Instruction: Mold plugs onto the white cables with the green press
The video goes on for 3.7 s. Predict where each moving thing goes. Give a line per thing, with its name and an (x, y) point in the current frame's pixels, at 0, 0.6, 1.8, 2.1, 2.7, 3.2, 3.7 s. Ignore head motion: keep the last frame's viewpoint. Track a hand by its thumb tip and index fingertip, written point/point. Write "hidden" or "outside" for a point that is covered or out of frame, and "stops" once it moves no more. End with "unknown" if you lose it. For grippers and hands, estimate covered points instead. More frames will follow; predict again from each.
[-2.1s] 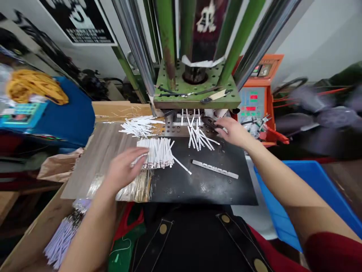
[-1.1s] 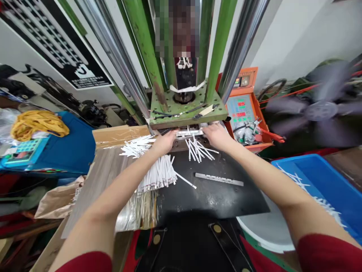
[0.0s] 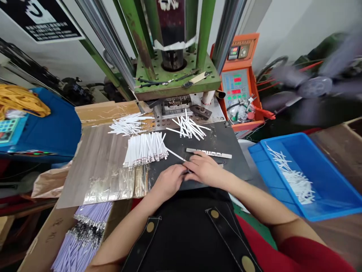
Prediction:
slotted metal fixture bar: (209, 153) (209, 153) (209, 153) (208, 156) (190, 133) (177, 115) (177, 115)
left hand: (184, 174)/(186, 171) (170, 173)/(172, 168) (165, 148)/(170, 147) (185, 150)/(186, 148) unknown
right hand: (190, 170)/(189, 161) (182, 159)/(179, 156) (198, 162)/(195, 160) (223, 157)/(220, 153) unknown

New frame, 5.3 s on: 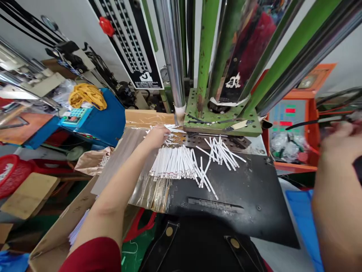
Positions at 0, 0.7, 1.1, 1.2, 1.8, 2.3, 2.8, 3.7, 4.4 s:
black-handled cutting pliers: hidden (254, 186) (257, 192) (260, 194) (225, 194) (216, 199) (214, 201) (221, 197) (207, 203)
short white cable: hidden (160, 144) (194, 198) (194, 194) (208, 194) (205, 194) (203, 195) (201, 185) (194, 182)
left hand: (166, 136)/(169, 135) (163, 137)/(166, 133) (203, 187)/(203, 173) (203, 186)/(205, 173) (203, 185)/(198, 175) (198, 183)/(198, 176) (196, 184)/(198, 177) (194, 181)/(192, 175) (191, 181)/(190, 177)

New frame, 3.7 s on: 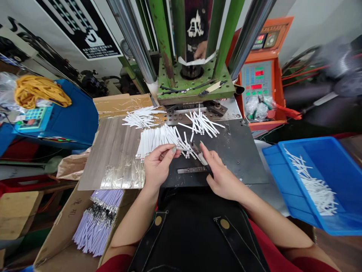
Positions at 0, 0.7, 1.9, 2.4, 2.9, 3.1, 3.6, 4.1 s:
black-handled cutting pliers: (203, 159) (191, 167) (188, 166) (202, 164) (195, 159) (192, 161) (191, 163) (196, 165)
short white cable: (182, 151) (176, 151) (172, 151) (172, 150) (182, 163) (184, 164) (180, 165) (172, 167)
left hand: (174, 149)/(173, 145) (172, 150)/(172, 148) (168, 150)/(169, 149) (162, 141)/(160, 142) (176, 145)/(174, 146) (174, 145)/(173, 146) (174, 144)/(175, 147) (176, 140)/(177, 146)
right hand: (210, 174)/(201, 142) (196, 180)/(196, 145) (193, 181)/(185, 151) (206, 177)/(199, 145) (204, 174)/(199, 142) (201, 174)/(196, 144) (197, 176)/(191, 145) (204, 177)/(187, 153)

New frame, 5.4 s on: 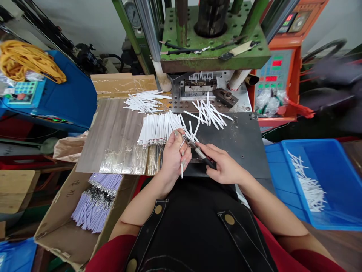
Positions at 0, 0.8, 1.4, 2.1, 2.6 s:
black-handled cutting pliers: (202, 155) (206, 156) (218, 156) (207, 154) (218, 178)
short white cable: (182, 158) (178, 161) (178, 162) (186, 155) (165, 196)
left hand: (181, 127)/(182, 135) (186, 130)/(187, 136) (194, 141)/(192, 145) (193, 133)/(193, 132) (188, 173)/(196, 173)
right hand: (208, 166)/(193, 142) (213, 166)/(195, 144) (227, 165)/(201, 155) (213, 171)/(196, 157) (238, 185)/(203, 167)

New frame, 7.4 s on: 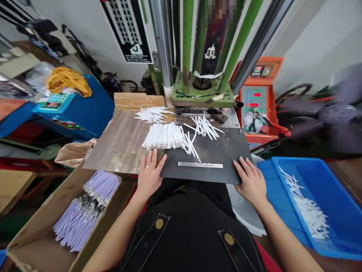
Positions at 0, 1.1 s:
left hand: (159, 175)/(166, 157) (163, 115)/(160, 118)
right hand: (237, 180)/(234, 162) (288, 118)/(281, 119)

